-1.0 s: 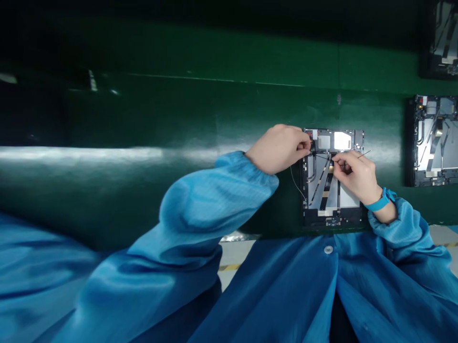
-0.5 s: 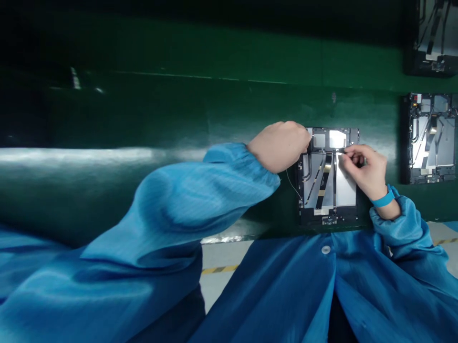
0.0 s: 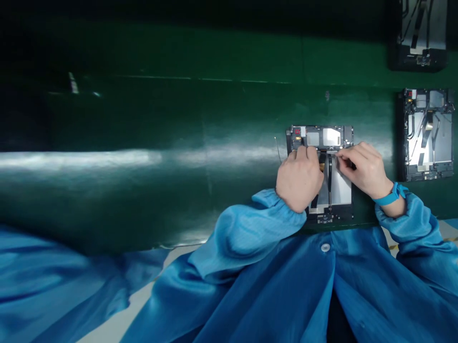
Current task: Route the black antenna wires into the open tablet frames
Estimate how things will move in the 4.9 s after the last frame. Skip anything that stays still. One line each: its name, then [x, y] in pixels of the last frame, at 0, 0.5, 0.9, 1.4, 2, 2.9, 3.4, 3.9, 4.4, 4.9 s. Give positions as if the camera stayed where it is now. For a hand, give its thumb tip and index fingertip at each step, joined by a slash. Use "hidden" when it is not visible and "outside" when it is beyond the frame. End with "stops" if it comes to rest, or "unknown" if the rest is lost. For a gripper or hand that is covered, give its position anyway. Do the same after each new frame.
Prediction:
thin black antenna wire: [319, 152] [325, 151] [337, 150] [340, 151] [342, 146] [345, 147] [322, 147] [320, 149] [297, 179] [302, 184]
left hand: [311, 167]/[312, 161] [320, 163]/[317, 164] [332, 149]/[335, 152] [336, 148]/[336, 151] [338, 144]/[338, 147] [343, 145]/[340, 148] [300, 149]/[303, 150] [316, 167]/[320, 165] [289, 174]/[290, 180] [299, 196]/[292, 188]
right hand: [342, 155]/[333, 157] [348, 153]/[349, 147] [348, 152]/[351, 147] [349, 152]/[355, 148] [344, 148]/[347, 140] [345, 150]/[349, 143] [348, 144]/[350, 140] [333, 163]/[325, 161] [305, 181]/[298, 176] [308, 188]/[308, 195]

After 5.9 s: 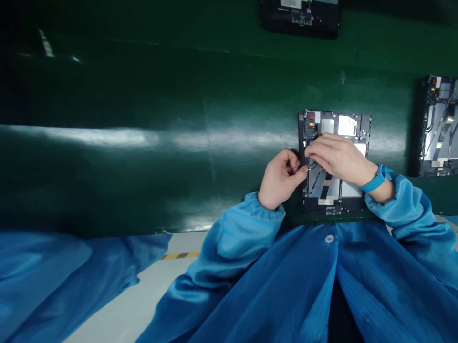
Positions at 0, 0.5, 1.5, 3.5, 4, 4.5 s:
thin black antenna wire: [307, 161] [306, 149] [304, 149] hidden hidden hidden
left hand: [307, 171]/[291, 169] [304, 160]/[292, 157] [305, 161]/[289, 156] [17, 85]/outside unknown
right hand: [311, 152]/[303, 159] [313, 140]/[303, 147] [312, 138]/[303, 148] [327, 250]/[308, 266] unknown

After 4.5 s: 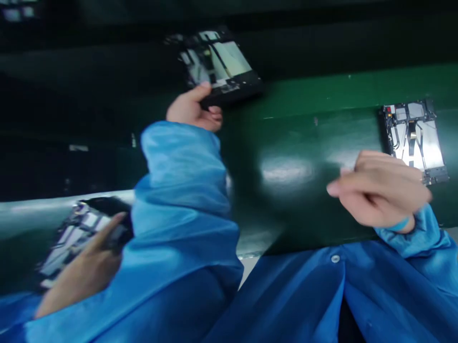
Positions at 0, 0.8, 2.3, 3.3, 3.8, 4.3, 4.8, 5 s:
thin black antenna wire: hidden hidden [293, 170] [303, 165] [308, 164] [310, 164] [320, 164] [323, 163]
right hand: [339, 181]/[323, 208] [311, 142]/[320, 139] [308, 175]/[305, 181] [319, 167]/[313, 166] [322, 168]/[314, 169] [330, 164]/[330, 161] [330, 164]/[332, 161] [331, 164]/[334, 160]

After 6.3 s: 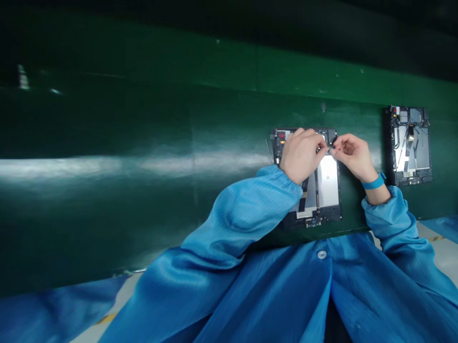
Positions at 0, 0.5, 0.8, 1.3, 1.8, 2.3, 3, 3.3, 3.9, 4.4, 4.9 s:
thin black antenna wire: [328, 151] [329, 150] [329, 149] [302, 150] [285, 186] [281, 182] [277, 179] [276, 172] [276, 170] [277, 165] [276, 159]
left hand: [323, 147]/[324, 151] [324, 146]/[324, 151] [325, 146]/[325, 149] [272, 157]/[271, 165] [282, 190]/[277, 189] [288, 197]/[275, 183] [282, 195]/[270, 188] [283, 184]/[269, 179] [284, 182]/[268, 176] [279, 180]/[269, 171] [280, 169]/[267, 162]
right hand: [325, 151]/[333, 147] [327, 152]/[334, 146] [329, 151]/[334, 145] [332, 146]/[335, 139] [284, 194]/[281, 197] [289, 173]/[282, 179] [281, 164]/[272, 170] [281, 161]/[270, 166] [280, 161]/[271, 166] [283, 155]/[272, 158] [280, 149]/[269, 153]

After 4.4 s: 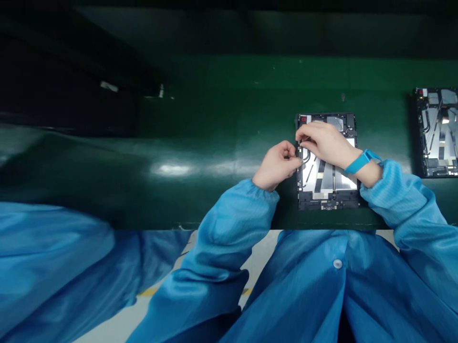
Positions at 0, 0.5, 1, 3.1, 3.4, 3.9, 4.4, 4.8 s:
open tablet frame: [439, 132] [439, 132] [439, 132] [432, 136] [357, 134] [331, 166] [321, 175] [331, 167]
thin black antenna wire: [299, 151] [298, 146] [302, 135] hidden hidden hidden hidden hidden
left hand: [300, 165]/[291, 155] [301, 155]/[290, 148] [302, 145]/[286, 134] unknown
right hand: [305, 142]/[295, 144] [302, 137]/[293, 140] [308, 130]/[300, 127] [457, 136]/outside [379, 144]/[383, 132] [340, 138]/[333, 131] [317, 122]/[319, 128] [333, 127]/[326, 127]

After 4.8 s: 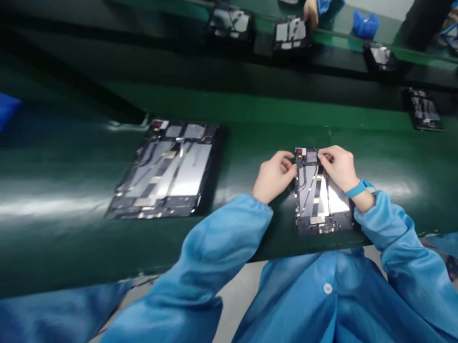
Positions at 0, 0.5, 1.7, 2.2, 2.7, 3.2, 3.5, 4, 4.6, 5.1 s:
thin black antenna wire: [308, 163] [307, 168] [307, 168] [310, 168] [321, 163] [323, 164] [324, 165] [333, 165] [336, 165] [337, 162]
left hand: [293, 167]/[291, 158] [298, 173]/[295, 163] [298, 174]/[294, 162] [298, 167]/[296, 166] [299, 161]/[297, 168] [316, 178]/[313, 173] [311, 176]/[311, 172] [331, 166]/[331, 168] [331, 164]/[331, 167] [332, 161]/[332, 164]
right hand: [321, 156]/[315, 157] [321, 172]/[314, 174] [321, 175]/[313, 174] [328, 175]/[319, 179] [335, 161]/[332, 159] [336, 173]/[330, 169] [342, 166]/[342, 162] [341, 166]/[343, 164] [344, 166]/[349, 163] [338, 164]/[339, 158]

